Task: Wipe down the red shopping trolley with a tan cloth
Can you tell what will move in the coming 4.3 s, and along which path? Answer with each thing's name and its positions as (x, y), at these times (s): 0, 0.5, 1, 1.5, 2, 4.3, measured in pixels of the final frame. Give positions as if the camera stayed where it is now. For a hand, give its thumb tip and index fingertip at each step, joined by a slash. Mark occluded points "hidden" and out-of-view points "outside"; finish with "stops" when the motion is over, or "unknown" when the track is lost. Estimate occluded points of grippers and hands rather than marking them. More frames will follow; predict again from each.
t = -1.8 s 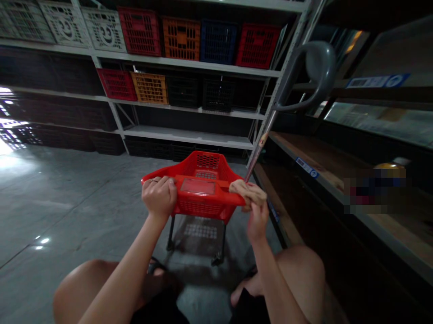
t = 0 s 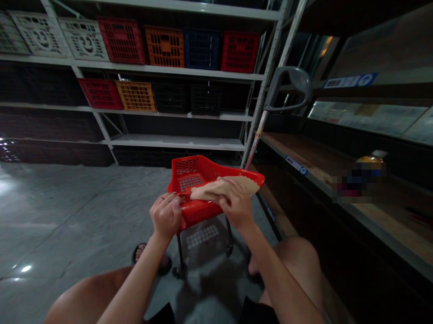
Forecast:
tan cloth: (223, 188) (249, 169) (245, 173) (236, 191) (251, 169) (220, 239)
left hand: (176, 201)/(184, 208) (200, 194)/(210, 198) (208, 200)/(219, 198) (226, 202)/(230, 205) (205, 179)/(208, 184) (229, 193)/(230, 194)
right hand: (223, 194)/(218, 181) (254, 175)/(250, 168) (253, 175)/(245, 169) (234, 210)/(233, 193) (259, 176)/(254, 168) (225, 225)/(224, 227)

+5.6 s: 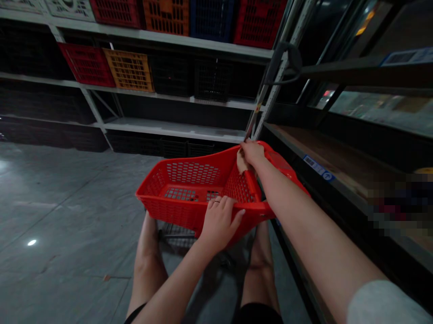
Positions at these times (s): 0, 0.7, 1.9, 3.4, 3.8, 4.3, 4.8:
red shopping trolley: (206, 189) (211, 200) (215, 196) (215, 201) stops
tan cloth: (242, 162) (255, 187) (252, 205) (222, 238) (234, 236) (219, 212) (210, 227)
left hand: (242, 210)/(236, 207) (252, 217)/(241, 205) (245, 208)/(247, 195) (224, 239)/(226, 239) (229, 236)/(233, 234) (215, 219)/(215, 210) (206, 232)/(211, 221)
right hand: (244, 149)/(241, 148) (257, 192)/(249, 185) (262, 181)/(263, 187) (260, 184)/(262, 192) (259, 186)/(261, 193) (229, 197)/(234, 203) (219, 204)/(224, 206)

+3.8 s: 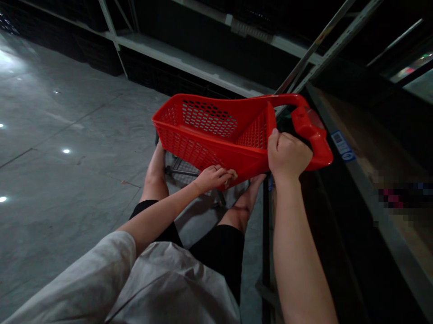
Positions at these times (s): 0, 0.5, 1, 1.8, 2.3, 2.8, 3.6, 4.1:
red shopping trolley: (223, 140) (223, 135) (223, 138) (223, 136) (222, 137) (226, 141) (235, 140) (232, 138)
tan cloth: (230, 176) (224, 152) (212, 163) (197, 155) (202, 168) (186, 139) (205, 154) (283, 165)
left hand: (226, 175)/(230, 175) (218, 157)/(221, 149) (207, 167)/(214, 159) (191, 159)/(192, 151) (206, 179)/(210, 171) (181, 153)/(181, 148) (200, 166)/(196, 156) (191, 137)/(194, 135)
right hand: (275, 131)/(273, 143) (240, 136)/(241, 145) (228, 140)/(230, 147) (227, 141)/(229, 147) (227, 145)/(227, 145) (235, 150)/(234, 154) (213, 165)/(216, 156) (284, 176)/(293, 172)

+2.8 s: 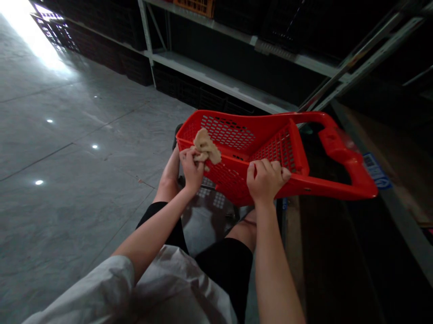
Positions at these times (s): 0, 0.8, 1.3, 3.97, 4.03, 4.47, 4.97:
red shopping trolley: (245, 153) (254, 154) (251, 150) (255, 156) (255, 157) (257, 153) (253, 155)
tan cloth: (206, 148) (222, 163) (305, 184) hidden (231, 196) (226, 201) (234, 197)
left hand: (199, 160)/(200, 155) (216, 174)/(214, 165) (212, 147)/(214, 144) (224, 185)/(215, 182) (223, 185)/(218, 180) (220, 184)/(221, 177) (213, 186)/(212, 181)
right hand: (253, 163)/(251, 167) (230, 176)/(232, 166) (304, 196)/(316, 193) unknown

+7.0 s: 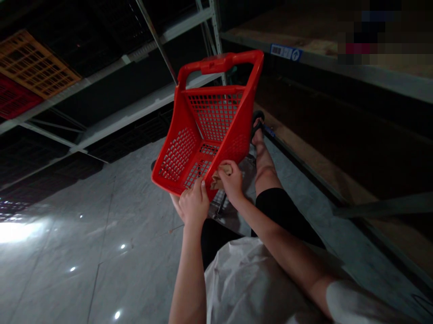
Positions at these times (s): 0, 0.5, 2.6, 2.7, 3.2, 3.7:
red shopping trolley: (206, 133) (205, 133) (191, 130) (189, 130) (184, 132) (181, 133)
tan cloth: (221, 176) (218, 190) (242, 149) (241, 159) (226, 162) (220, 175)
left hand: (201, 183)/(199, 180) (201, 181)/(199, 178) (206, 173)/(202, 178) stops
right hand: (220, 170)/(221, 166) (216, 192)/(217, 188) (240, 158)/(241, 156) (237, 166)/(238, 165) (227, 162)/(227, 161) (225, 165)/(224, 164)

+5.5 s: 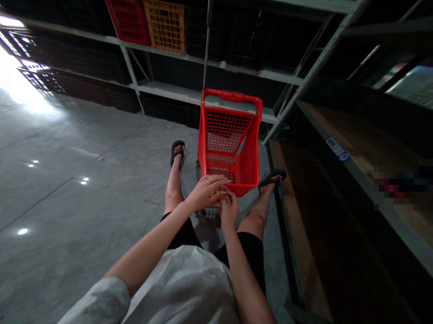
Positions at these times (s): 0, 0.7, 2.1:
red shopping trolley: (229, 146) (229, 143) (232, 158)
left hand: (224, 192)/(230, 185) (212, 193)/(216, 193) unknown

